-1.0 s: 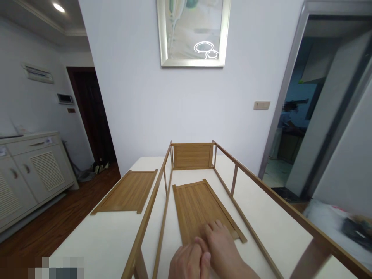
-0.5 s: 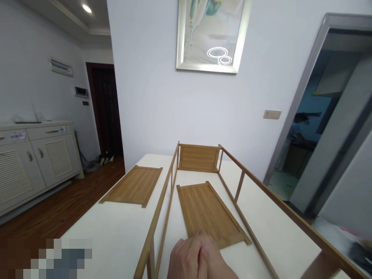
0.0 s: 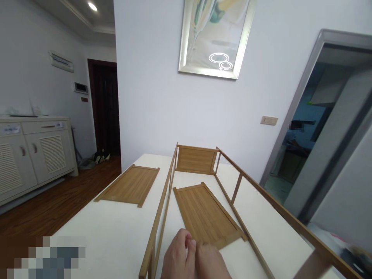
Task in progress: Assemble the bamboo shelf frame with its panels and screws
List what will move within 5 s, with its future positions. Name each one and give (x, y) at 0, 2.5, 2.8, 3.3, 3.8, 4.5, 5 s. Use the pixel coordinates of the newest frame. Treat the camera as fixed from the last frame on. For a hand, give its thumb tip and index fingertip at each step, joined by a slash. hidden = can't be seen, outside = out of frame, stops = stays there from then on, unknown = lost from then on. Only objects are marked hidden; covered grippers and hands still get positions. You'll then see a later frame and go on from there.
bamboo shelf panel: (205, 215) (205, 207) (208, 207) (208, 206) (202, 206) (202, 205) (198, 199)
right hand: (202, 249)/(196, 254) (228, 238)/(225, 227) (233, 235)/(231, 225) (237, 232)/(237, 221) (239, 229)/(238, 224) (245, 236)/(246, 222) (236, 243)/(234, 226)

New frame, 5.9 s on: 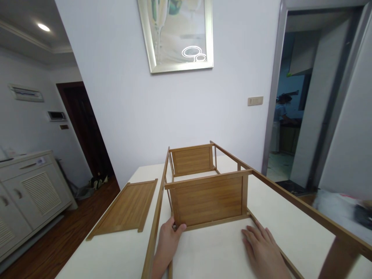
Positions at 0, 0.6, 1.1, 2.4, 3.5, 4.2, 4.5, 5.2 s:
bamboo shelf panel: (209, 201) (208, 201) (204, 202) (206, 202) (208, 218) (217, 275) (215, 272) outside
bamboo shelf frame with end panel: (192, 160) (192, 160) (192, 160) (192, 160) (191, 169) (196, 197) (195, 195) (199, 206)
left hand: (184, 224)/(183, 219) (184, 222)/(182, 219) (183, 223)/(180, 221) (183, 223)/(181, 220) (177, 249)/(176, 244) outside outside outside
right hand: (245, 237)/(242, 232) (245, 238)/(242, 232) (249, 239)/(242, 235) (333, 272)/outside (272, 251)/(263, 243) outside outside outside

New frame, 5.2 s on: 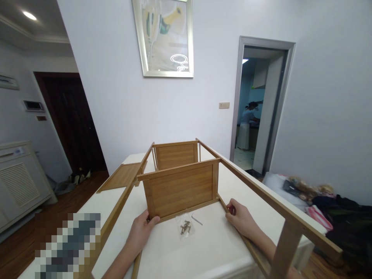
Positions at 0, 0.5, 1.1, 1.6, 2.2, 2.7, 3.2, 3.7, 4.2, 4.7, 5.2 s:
bamboo shelf panel: (182, 191) (184, 187) (184, 185) (183, 179) (185, 180) (187, 180) (187, 180) (185, 180) (183, 181) (181, 180) (186, 180)
left hand: (158, 215)/(157, 212) (160, 209)/(160, 204) (156, 202)/(158, 202) (156, 197)/(155, 202) (155, 196)/(154, 201) (157, 198)/(150, 188) (157, 198)/(154, 194) (159, 200)/(154, 198) stops
right hand: (230, 213)/(229, 210) (215, 197)/(215, 199) (215, 195)/(215, 196) (213, 187)/(212, 188) (210, 190)/(215, 198) (210, 190)/(211, 194) (211, 189)/(212, 194) (214, 186)/(218, 186) (214, 187)/(212, 184) (212, 188)/(213, 187) (211, 191)/(212, 189)

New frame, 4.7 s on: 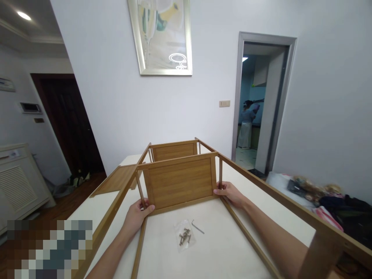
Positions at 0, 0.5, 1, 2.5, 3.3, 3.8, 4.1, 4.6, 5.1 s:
small metal screw: hidden hidden hidden hidden (186, 230) (180, 219) (148, 202) (130, 175) (134, 168)
left hand: (155, 205)/(151, 204) (154, 203)/(151, 202) (155, 205)/(151, 201) (153, 203)/(147, 196) (183, 227)/(189, 231) (175, 220)/(179, 223) (149, 203)/(149, 203) (126, 174)/(130, 174) (133, 171)/(133, 167)

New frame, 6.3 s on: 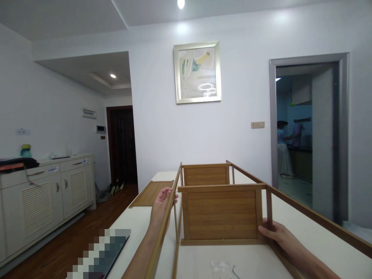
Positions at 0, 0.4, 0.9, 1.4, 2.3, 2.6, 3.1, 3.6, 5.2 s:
bamboo shelf panel: (221, 214) (221, 214) (223, 215) (223, 215) (224, 217) (224, 223) (223, 220) (221, 218) (220, 219)
right hand: (258, 225)/(254, 224) (258, 225)/(253, 224) (260, 226)/(252, 222) (261, 229)/(254, 228) (265, 240)/(252, 229) (260, 235)/(251, 229) (253, 226)/(251, 228) (252, 226)/(251, 229) (264, 213)/(261, 204)

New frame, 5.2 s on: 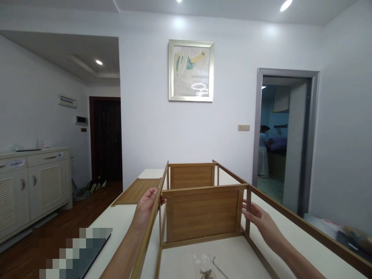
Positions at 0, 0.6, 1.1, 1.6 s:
bamboo shelf frame with end panel: (191, 176) (188, 176) (186, 176) (184, 175)

